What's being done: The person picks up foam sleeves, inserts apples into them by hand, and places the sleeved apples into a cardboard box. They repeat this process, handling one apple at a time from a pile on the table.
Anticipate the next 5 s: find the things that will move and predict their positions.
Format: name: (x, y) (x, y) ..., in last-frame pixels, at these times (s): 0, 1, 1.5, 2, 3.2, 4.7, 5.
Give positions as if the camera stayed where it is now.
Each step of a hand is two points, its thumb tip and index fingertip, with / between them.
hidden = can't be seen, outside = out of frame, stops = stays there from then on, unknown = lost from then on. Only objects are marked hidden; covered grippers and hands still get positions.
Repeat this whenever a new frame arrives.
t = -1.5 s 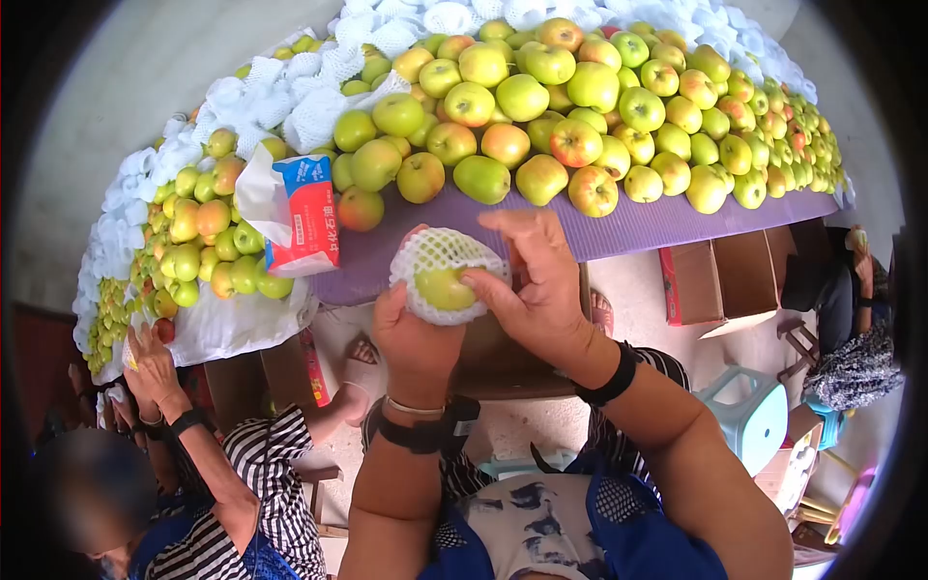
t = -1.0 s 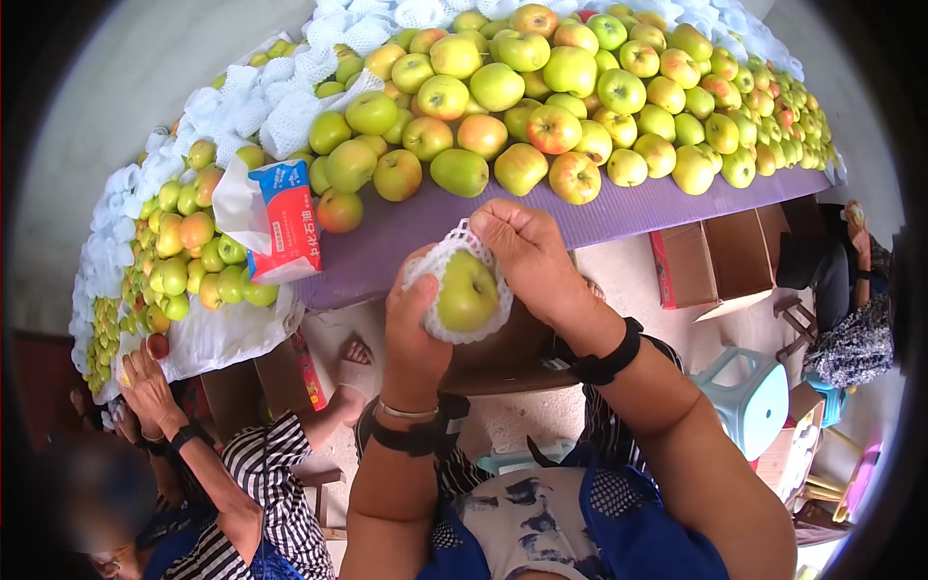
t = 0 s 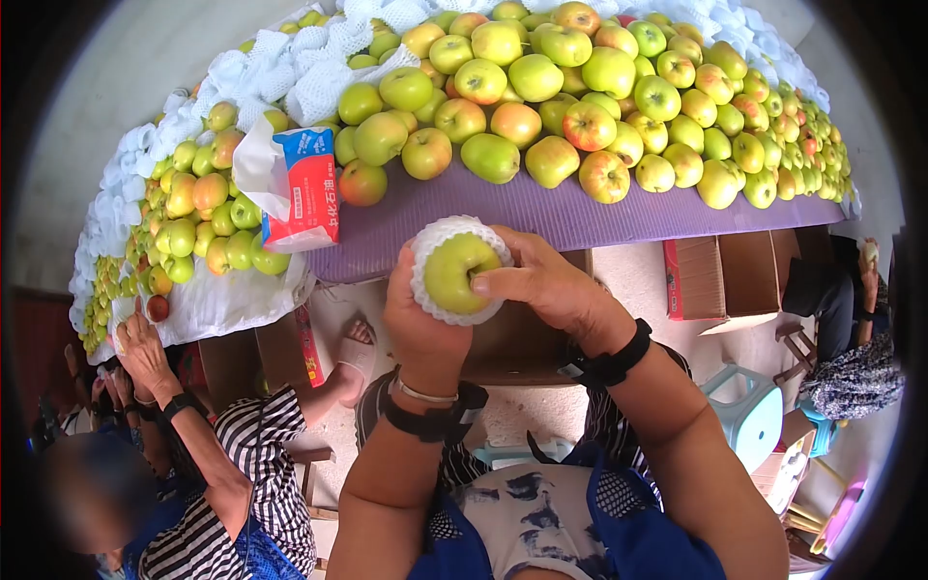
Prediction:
yellow-green apple: (461, 273) (443, 280) (369, 273) (442, 339) hidden hidden hidden
white foam sleeve: (458, 258) (445, 254) (377, 276) (441, 334) hidden hidden hidden
open cardboard box: (510, 326) (510, 326) (504, 314) (508, 357) stops
left hand: (394, 253)/(439, 225) (424, 297)/(421, 229) (330, 295)/(346, 263) (416, 357)/(427, 321) (368, 305)/(372, 299) (268, 302)/(276, 297) (271, 300)/(279, 293)
right hand: (474, 284)/(454, 250) (525, 262)/(507, 203) (513, 385)/(515, 384) (463, 361)/(452, 331) (477, 292)/(485, 291) (323, 216)/(346, 219) (322, 227)/(336, 226)

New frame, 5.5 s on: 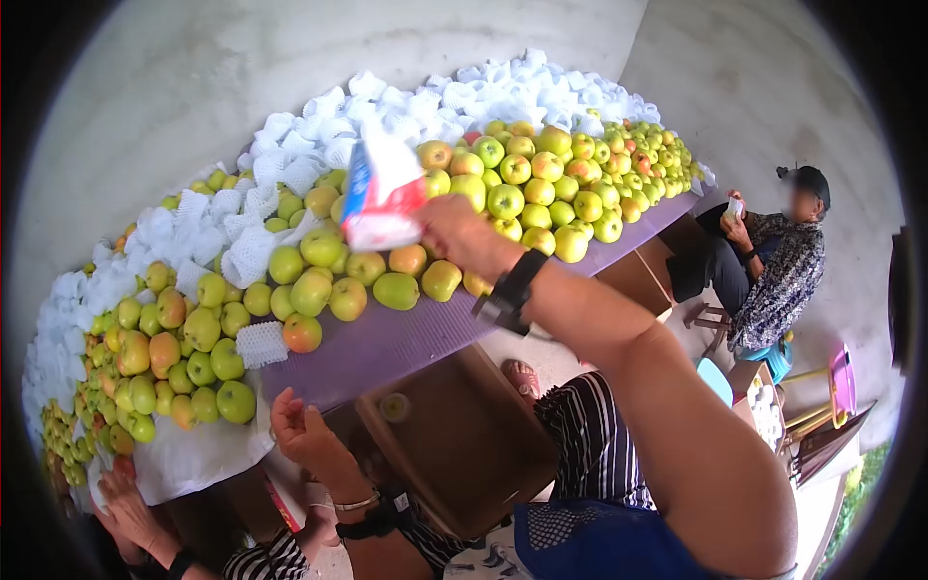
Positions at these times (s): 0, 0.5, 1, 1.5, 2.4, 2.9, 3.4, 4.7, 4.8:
red and blue tissue pack: (381, 200) (560, 127) (503, 120) (478, 116) stops
white foam sleeve: hidden hidden hidden (437, 127) (383, 188) (399, 248) (381, 352) (418, 340) (418, 338)
left hand: (310, 408)/(288, 392) (325, 382)/(315, 369) (345, 366)/(337, 354) (350, 350)/(355, 338) (335, 355)/(344, 343) (359, 350)/(356, 338) (362, 352)/(357, 348) (387, 350)/(390, 332) (387, 349)/(387, 329)
right hand: (409, 217)/(419, 227) (568, 145)/(572, 153) (526, 119)/(529, 125) (443, 125)/(445, 121) (399, 185)/(380, 155) (400, 238)/(397, 219) (411, 387)/(384, 317) (445, 320)/(430, 314) (447, 322)/(435, 313)

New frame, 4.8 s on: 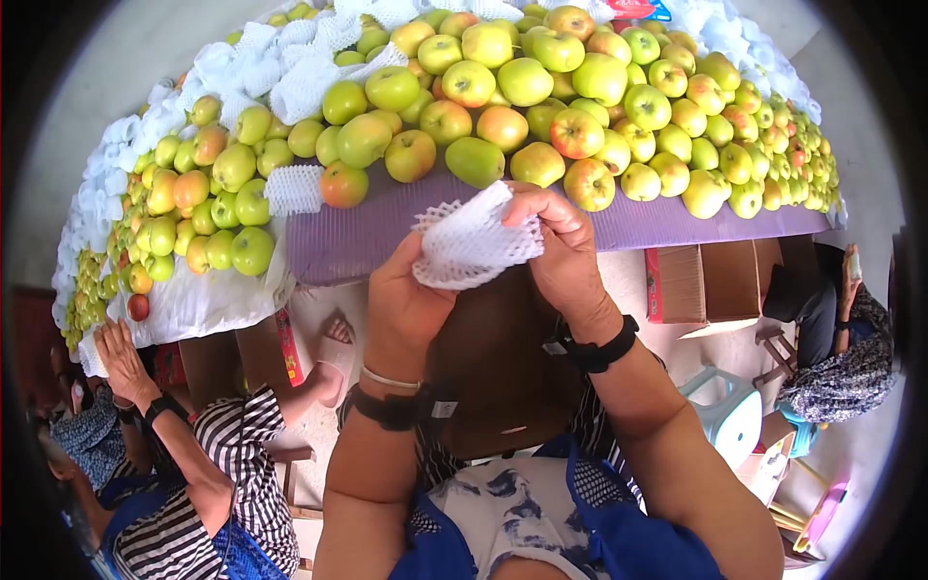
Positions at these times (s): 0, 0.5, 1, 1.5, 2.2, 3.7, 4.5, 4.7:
white foam sleeve: (476, 238) (465, 264) (419, 251) (456, 251) hidden (395, 251) (342, 258) (350, 260)
oblong green apple: (474, 161) (474, 161) (474, 161) (474, 161) (474, 161) (474, 161) (459, 192) (468, 215)
left hand: (430, 239)/(439, 212) (459, 251)/(459, 223) (406, 233)/(403, 203) (468, 260)/(452, 215) (476, 358)/(485, 354) (351, 270)/(356, 251) (309, 281)/(305, 264) (314, 275)/(311, 264)
right hand: (522, 231)/(507, 216) (494, 243)/(485, 205) (510, 244)/(515, 217) (469, 307)/(462, 275) (438, 310)/(465, 306) (502, 228)/(515, 185) (456, 204)/(459, 150) (473, 237)/(464, 187)

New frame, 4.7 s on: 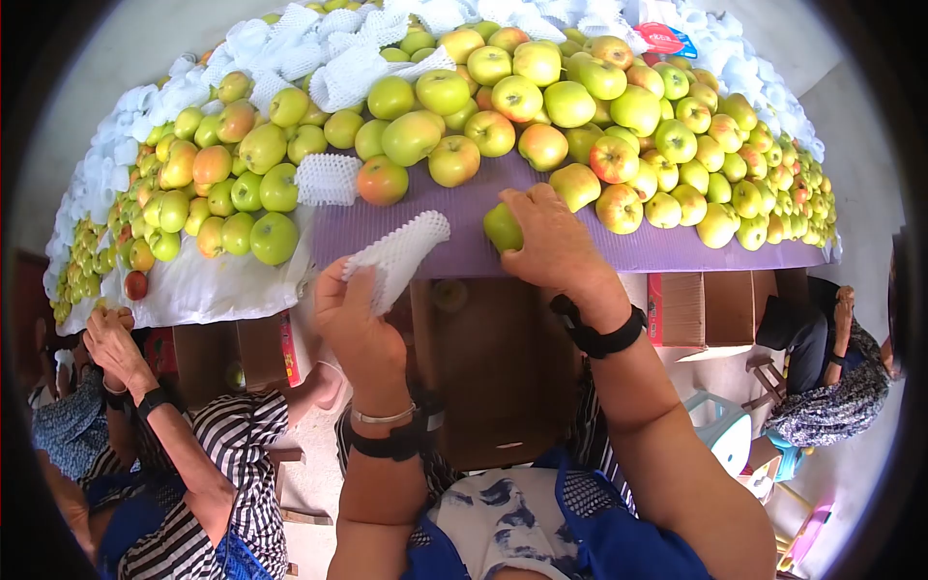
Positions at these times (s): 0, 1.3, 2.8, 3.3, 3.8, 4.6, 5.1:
white foam sleeve: (396, 258) (481, 246) (510, 211) (497, 216) (502, 224) (520, 253) (545, 259)
oblong green apple: (508, 226) (540, 245) (529, 245) (513, 259) (507, 261) (521, 281) (543, 276)
left hand: (358, 269)/(354, 257) (481, 258)/(474, 251) (509, 274)/(480, 234) (495, 272)/(468, 242) (495, 265)/(486, 225) (495, 279)/(500, 241) (529, 286)/(514, 238)
right hand: (518, 248)/(513, 198) (553, 266)/(522, 222) (515, 280)/(537, 213) (509, 290)/(513, 235) (529, 261)/(529, 242) (661, 193)/(655, 182) (578, 231)/(592, 226)

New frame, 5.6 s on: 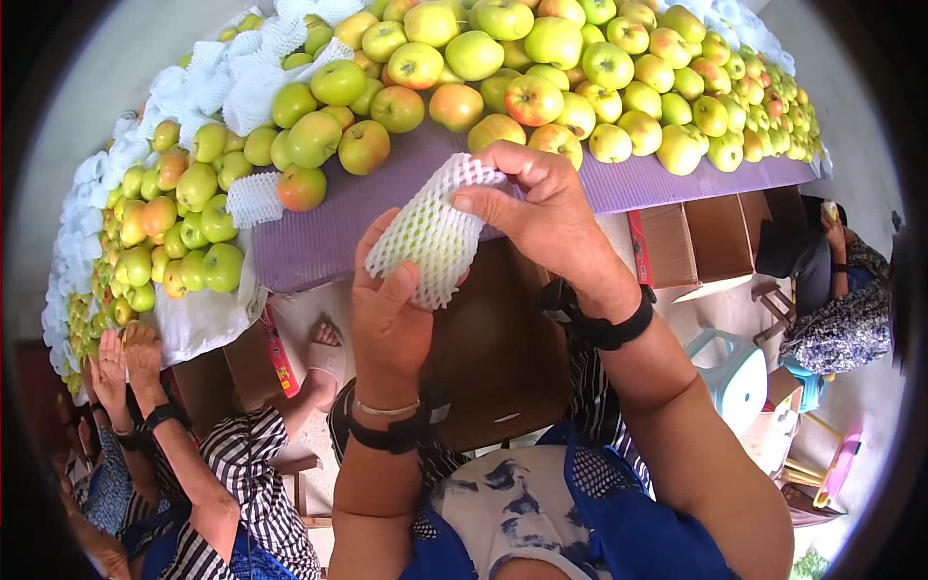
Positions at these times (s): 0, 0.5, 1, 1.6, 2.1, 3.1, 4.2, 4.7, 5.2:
white foam sleeve: (434, 229) (428, 250) (389, 227) (399, 254) (430, 261) (400, 272) (455, 314) hidden hidden
oblong green apple: (423, 246) (425, 254) (388, 218) (402, 249) (434, 275) (401, 271) (451, 310) hidden hidden
left hand: (407, 264)/(400, 212) (430, 259)/(410, 220) (359, 267)/(370, 214) (334, 272)/(377, 213) (350, 274)/(390, 222) (338, 264)/(376, 237) (267, 294)/(294, 275) (239, 317)/(272, 295) (250, 312)/(282, 295)
right hand: (454, 201)/(458, 182) (450, 227)/(435, 209) (405, 268)/(386, 259) (422, 230)/(429, 194) (451, 184)/(435, 200) (434, 260)/(394, 252) (451, 309)/(449, 302) (463, 283)/(458, 261) (463, 285)/(458, 262)

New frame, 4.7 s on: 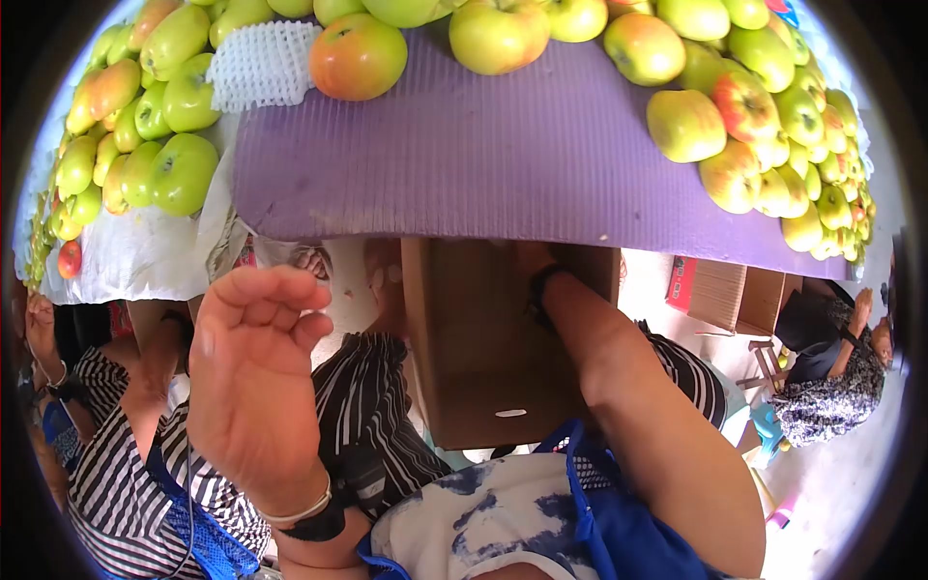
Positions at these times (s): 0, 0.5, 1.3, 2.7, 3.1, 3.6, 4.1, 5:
white foam sleeve: (262, 65) (262, 65) (262, 65) (234, 68) (376, 113) (705, 250) (686, 252) (655, 304)
open cardboard box: (500, 341) (500, 341) (507, 324) (524, 331) stops
left hand: (187, 332)/(261, 274) (211, 319)/(284, 278) (235, 290)/(319, 265) (229, 243)/(243, 217) (274, 289)/(266, 189) (691, 311)/(695, 287) (666, 249)/(686, 216) (743, 392)/(722, 233)
right hand: (499, 242)/(501, 214) (498, 244)/(499, 216) (533, 267)/(523, 236) (215, 42)/(231, 33) (367, 131)/(427, 18) (748, 272)/(777, 237) (746, 297)/(756, 263) (724, 280)/(719, 276)

